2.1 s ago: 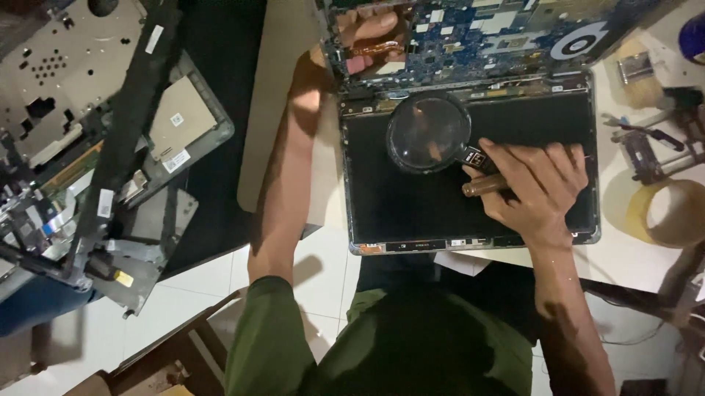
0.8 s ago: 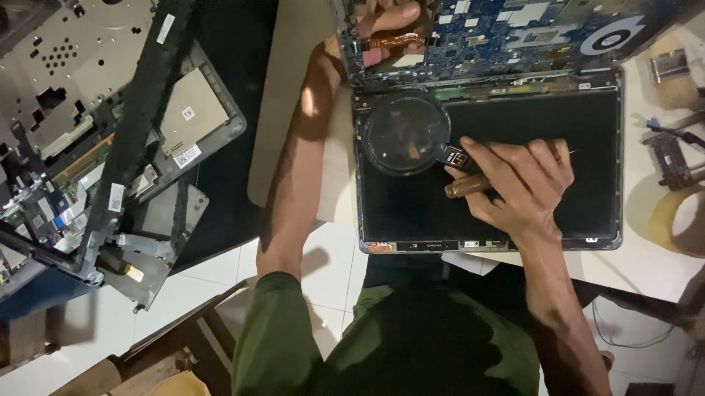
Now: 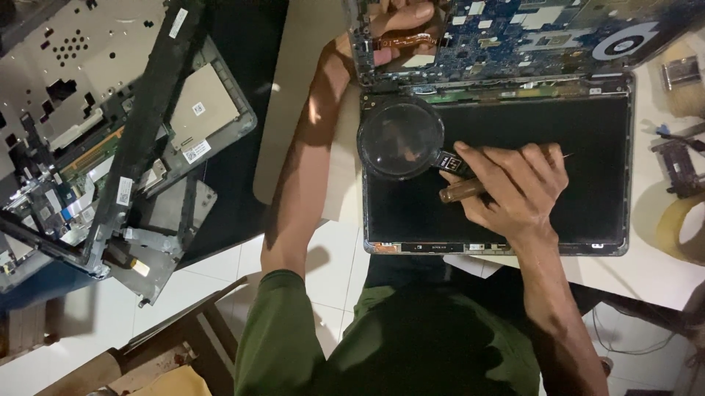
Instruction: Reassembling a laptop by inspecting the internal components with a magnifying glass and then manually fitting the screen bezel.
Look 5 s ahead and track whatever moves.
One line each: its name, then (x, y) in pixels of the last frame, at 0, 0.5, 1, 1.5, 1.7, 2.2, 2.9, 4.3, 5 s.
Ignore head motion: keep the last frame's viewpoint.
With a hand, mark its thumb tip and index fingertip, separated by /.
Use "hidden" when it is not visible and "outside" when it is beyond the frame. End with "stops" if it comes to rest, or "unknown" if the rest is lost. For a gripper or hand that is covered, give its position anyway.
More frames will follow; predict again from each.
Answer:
black magnifying glass: (412, 143) (402, 147) (401, 148) (399, 156) (396, 158) (394, 170) (580, 215) (403, 170) (402, 173)
amber-handled screwdriver: (467, 189) (458, 192) (458, 193) (456, 199) (453, 200) (452, 212) (605, 277) (453, 220) (452, 223)
left hand: (419, 19)/(418, 14) (417, 19)/(417, 16) (424, 16)/(425, 25) (426, 19)/(433, 21) (419, 18)/(424, 23) (308, 109)/(322, 65) (426, 20)/(437, 26) (397, 62)/(390, 43) (393, 63)/(396, 51)
right hand: (452, 162)/(460, 149) (443, 165)/(452, 150) (448, 165)/(449, 151) (442, 173)/(447, 157) (439, 175)/(446, 160) (451, 189)/(450, 168) (595, 243)/(616, 239) (431, 192)/(446, 176) (432, 194)/(445, 181)

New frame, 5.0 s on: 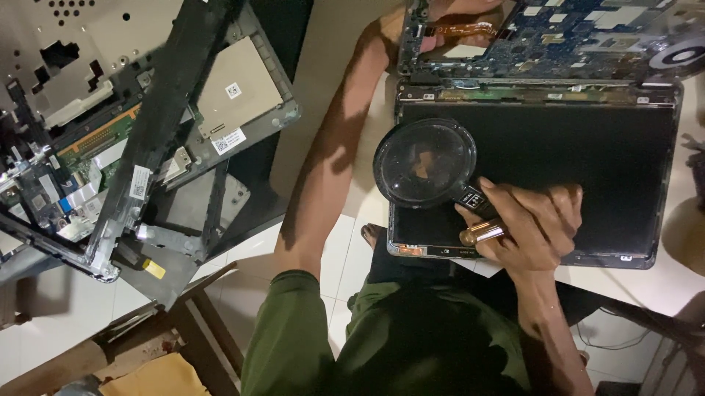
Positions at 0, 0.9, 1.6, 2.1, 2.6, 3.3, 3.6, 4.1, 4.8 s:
black magnifying glass: (436, 171) (453, 178) outside hidden hidden hidden hidden hidden hidden
amber-handled screwdriver: (486, 231) (501, 243) hidden hidden hidden (663, 300) (661, 299) (597, 263) (567, 249)
left hand: (431, 41)/(436, 28) (434, 22)/(451, 20) (426, 22)/outside (384, 27)/(386, 16) (404, 139)/(416, 119) (397, 136)/(406, 107) (396, 136)/(401, 109) (397, 133)/(404, 105) (402, 132)/(403, 110)
right hand: (466, 197)/(485, 185) (482, 209)/(501, 196) outside unknown

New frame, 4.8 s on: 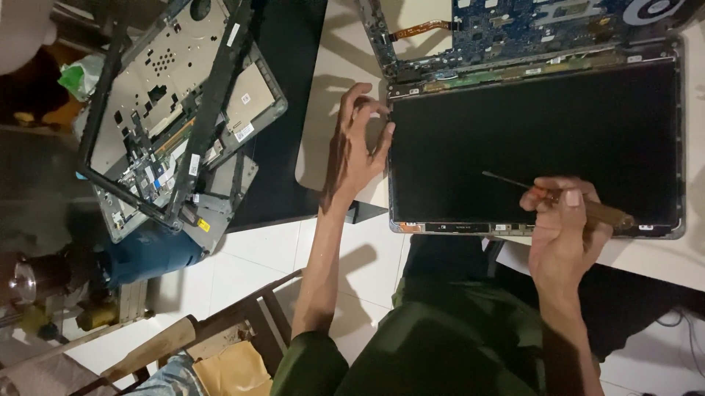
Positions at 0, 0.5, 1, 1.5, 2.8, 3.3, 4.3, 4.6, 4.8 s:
amber-handled screwdriver: (556, 199) (555, 199) (552, 196) (550, 196) (549, 198) (547, 197) (542, 196) (656, 230) outside
left hand: (392, 127)/(388, 109) (390, 127)/(384, 98) (389, 128)/(388, 103) (389, 128)/(388, 98) (388, 127)/(389, 105) (387, 127)/(389, 109) (390, 123)/(395, 98) (402, 130)/(404, 108) (407, 127)/(402, 98)
right hand: (569, 196)/(558, 184) (567, 196)/(554, 185) (563, 194)/(552, 182) (559, 193)/(548, 182) (557, 195)/(547, 184) (558, 193)/(544, 183) (555, 189)/(524, 185) (669, 215)/(603, 222) outside

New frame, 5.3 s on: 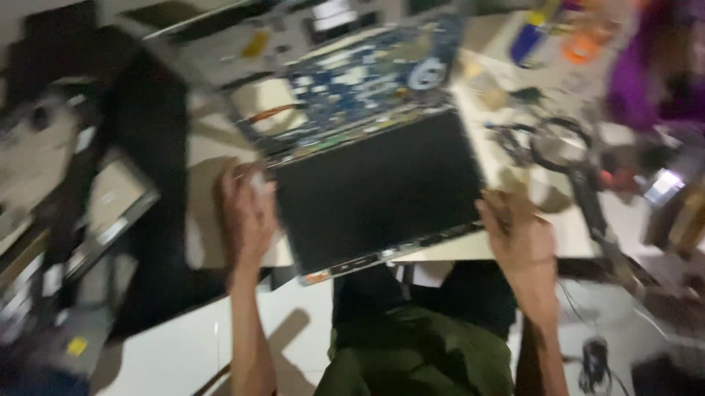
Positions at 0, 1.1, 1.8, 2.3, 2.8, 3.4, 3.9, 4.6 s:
black Dell screen bezel: (73, 209) (73, 209) (29, 196) outside (237, 169) (361, 171) (354, 160) (344, 145)
left hand: (271, 182)/(243, 159) (113, 255)/(71, 224) (38, 241)/(0, 234) outside (206, 217)/(170, 204) (336, 185)/(346, 173) (326, 166)/(337, 151) (347, 193)/(326, 152)
right hand: (480, 206)/(501, 189) (479, 172)/(480, 144) (482, 182)/(477, 154) (489, 188)/(470, 150) (481, 179)/(477, 153) (563, 167)/(494, 156) (487, 188)/(477, 175) (465, 160)/(456, 156)

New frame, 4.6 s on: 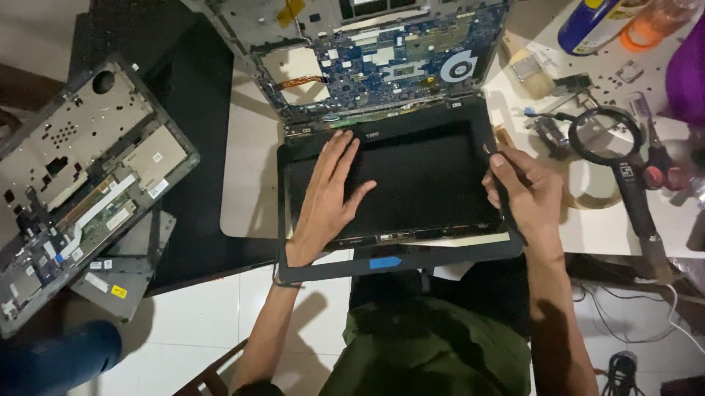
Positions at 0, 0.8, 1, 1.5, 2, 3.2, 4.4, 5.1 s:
black Dell screen bezel: (377, 132) (370, 133) (380, 120) (376, 123) (376, 121) (367, 119) (375, 124) (380, 124)
left hand: (375, 180)/(358, 137) (375, 202)/(354, 154) (371, 207)/(365, 167) (302, 206)/(280, 173) (281, 214)/(284, 180) (286, 190)/(276, 174) (296, 188)/(287, 175) (296, 179)/(285, 159)
right hand: (499, 157)/(491, 152) (501, 160)/(496, 144) (507, 156)/(503, 135) (501, 152)/(498, 134) (499, 150)/(497, 129) (485, 146)/(486, 132) (482, 162)/(491, 147) (492, 163)/(495, 152)

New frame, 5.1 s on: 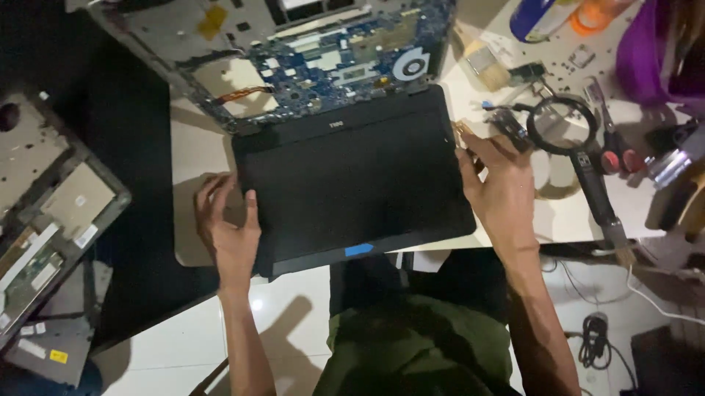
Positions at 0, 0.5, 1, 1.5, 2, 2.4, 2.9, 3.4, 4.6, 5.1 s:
black Dell screen bezel: (337, 123) (347, 117) (345, 128) (333, 127) (335, 129) (333, 129) (334, 129) (334, 130) (331, 133) (331, 137)
left hand: (254, 191)/(238, 172) (412, 253)/(408, 219) (423, 253)/(419, 233) (417, 250)/(410, 235) stops
right hand: (460, 153)/(462, 141) (490, 156)/(486, 146) (464, 164)/(468, 149) (440, 143)/(454, 132) (450, 137)/(457, 134) (443, 147)/(449, 137) (444, 146)/(449, 146) (442, 142)/(447, 149) (465, 129)/(464, 129) (520, 126)/(499, 151)

